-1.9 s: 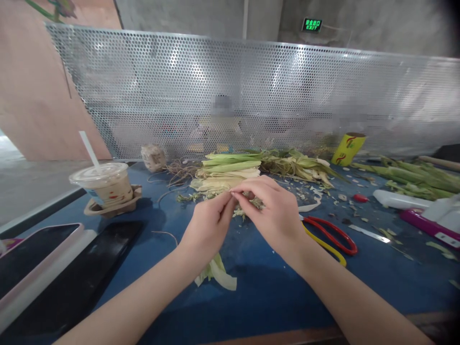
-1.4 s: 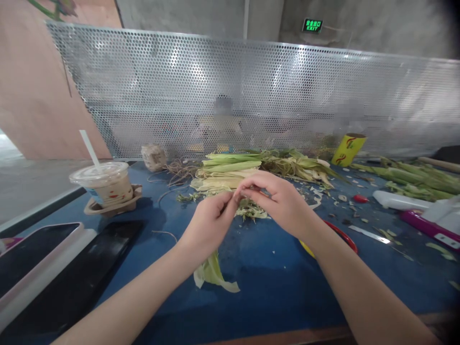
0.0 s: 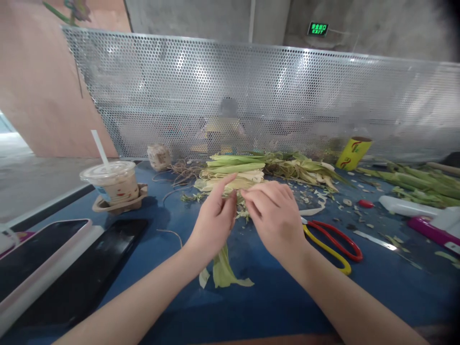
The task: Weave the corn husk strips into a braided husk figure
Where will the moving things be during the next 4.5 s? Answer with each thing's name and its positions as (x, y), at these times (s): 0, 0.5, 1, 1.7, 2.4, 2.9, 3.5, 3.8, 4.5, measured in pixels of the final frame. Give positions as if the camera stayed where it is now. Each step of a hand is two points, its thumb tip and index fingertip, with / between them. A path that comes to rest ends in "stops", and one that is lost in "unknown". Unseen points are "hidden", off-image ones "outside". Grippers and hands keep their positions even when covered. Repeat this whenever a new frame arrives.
green corn husk figure: (222, 259) (221, 263) (221, 263) (231, 253) (230, 249) (232, 258) (235, 262) (237, 263) (240, 267)
left hand: (237, 194)/(243, 185) (240, 197)/(244, 204) (240, 195)/(239, 202) (236, 187)/(241, 202) (231, 189)/(227, 204) (231, 189)/(233, 207) (238, 194)/(237, 216) (237, 195)/(236, 216) (250, 206)/(244, 224)
right hand: (248, 197)/(243, 198) (249, 192)/(244, 193) (255, 193)/(250, 200) (248, 200)/(244, 196) (240, 210)/(234, 213) (262, 214)/(253, 198) (247, 200)/(246, 205) (245, 201)/(247, 205) (255, 191)/(256, 192)

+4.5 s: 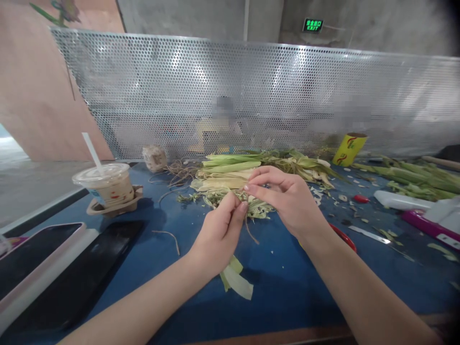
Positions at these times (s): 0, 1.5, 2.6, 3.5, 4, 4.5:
green corn husk figure: (232, 266) (217, 250) (218, 246) (217, 250) (214, 238) (218, 227)
left hand: (242, 205)/(237, 223) (225, 187)/(219, 201) (228, 187)/(223, 202) (226, 193)/(223, 209) (227, 187)/(238, 186) (235, 193)/(237, 188)
right hand: (247, 190)/(248, 192) (232, 218)/(234, 228) (235, 204)/(222, 199) (230, 212)/(229, 220) (230, 193)/(233, 198) (242, 188)/(240, 186)

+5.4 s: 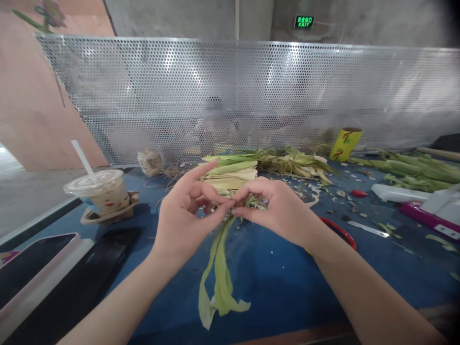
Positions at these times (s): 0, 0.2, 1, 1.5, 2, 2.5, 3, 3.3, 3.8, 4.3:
green corn husk figure: (221, 249) (227, 250) (223, 241) (226, 240) (232, 237) (243, 243) (234, 231) (235, 219) (241, 213) (241, 204)
left hand: (232, 203)/(220, 164) (233, 200)/(215, 163) (235, 202)/(244, 198) (231, 202)/(238, 211) (229, 201)/(235, 197) (226, 204)/(230, 205) (214, 200)/(224, 198) (211, 189)/(214, 191) (215, 185)/(208, 197) (212, 187)/(204, 197)
right hand: (235, 211)/(232, 208) (234, 206)/(238, 210) (239, 199)/(237, 200) (246, 195)/(233, 201) (242, 194)/(229, 194) (245, 197)/(228, 197) (239, 191)/(230, 194) (239, 190)/(233, 191) (239, 188)/(243, 197) (240, 188)/(243, 194)

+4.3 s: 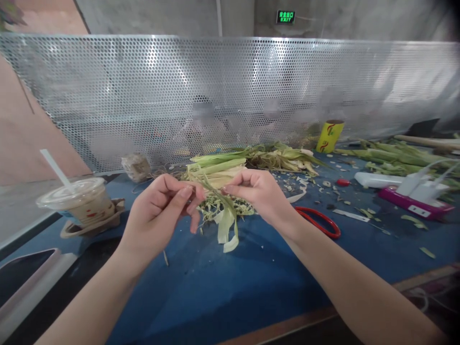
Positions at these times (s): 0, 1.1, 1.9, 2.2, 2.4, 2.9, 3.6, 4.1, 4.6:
green corn husk figure: (224, 205) (238, 221) (232, 230) (234, 233) (231, 245) (229, 242) (231, 241) (249, 238) (249, 244)
left hand: (194, 190)/(184, 201) (197, 188)/(200, 200) (195, 195)/(199, 199) (200, 200)/(209, 201) (204, 200)/(213, 198) (206, 203)/(194, 162) (214, 208)/(212, 175) (216, 209)/(212, 208) (218, 212)/(216, 215)
right hand: (223, 189)/(227, 194) (219, 195)/(223, 200) (215, 196)/(217, 193) (214, 203)/(210, 203) (210, 208)/(206, 211) (214, 198)/(212, 203) (217, 201)/(218, 200) (219, 205)/(220, 204) (229, 203)/(223, 201)

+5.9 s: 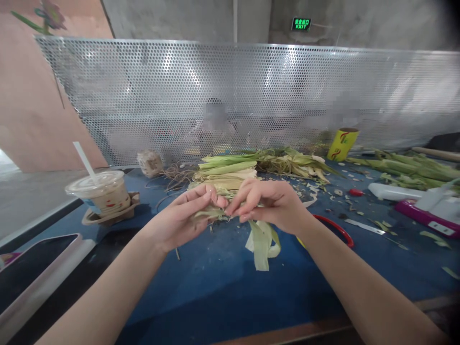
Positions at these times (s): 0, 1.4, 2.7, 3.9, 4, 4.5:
green corn husk figure: (259, 233) (222, 230) (248, 231) (236, 209) (236, 209) (239, 212)
left hand: (219, 198)/(215, 203) (226, 195)/(233, 198) (222, 192)/(219, 195) (226, 201)/(223, 208) (224, 198)/(224, 207) (228, 199)/(230, 206)
right hand: (240, 220)/(246, 225) (233, 211)/(236, 210) (231, 194)/(225, 202) (234, 196)/(225, 200) (234, 196)/(225, 199) (271, 204)/(268, 202)

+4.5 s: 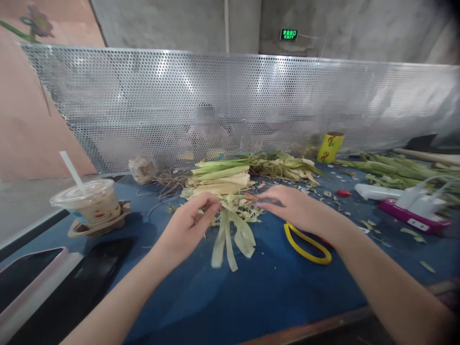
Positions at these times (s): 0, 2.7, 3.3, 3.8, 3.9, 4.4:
green corn husk figure: (230, 218) (246, 213) (244, 217) (247, 222) (247, 221) (244, 225)
red and yellow scissors: (305, 240) hidden hidden (303, 274) stops
left hand: (219, 206)/(221, 213) (234, 226)/(238, 220) (233, 227)/(239, 223) (241, 229)/(247, 237) (242, 229)/(247, 237) (244, 232)/(247, 243)

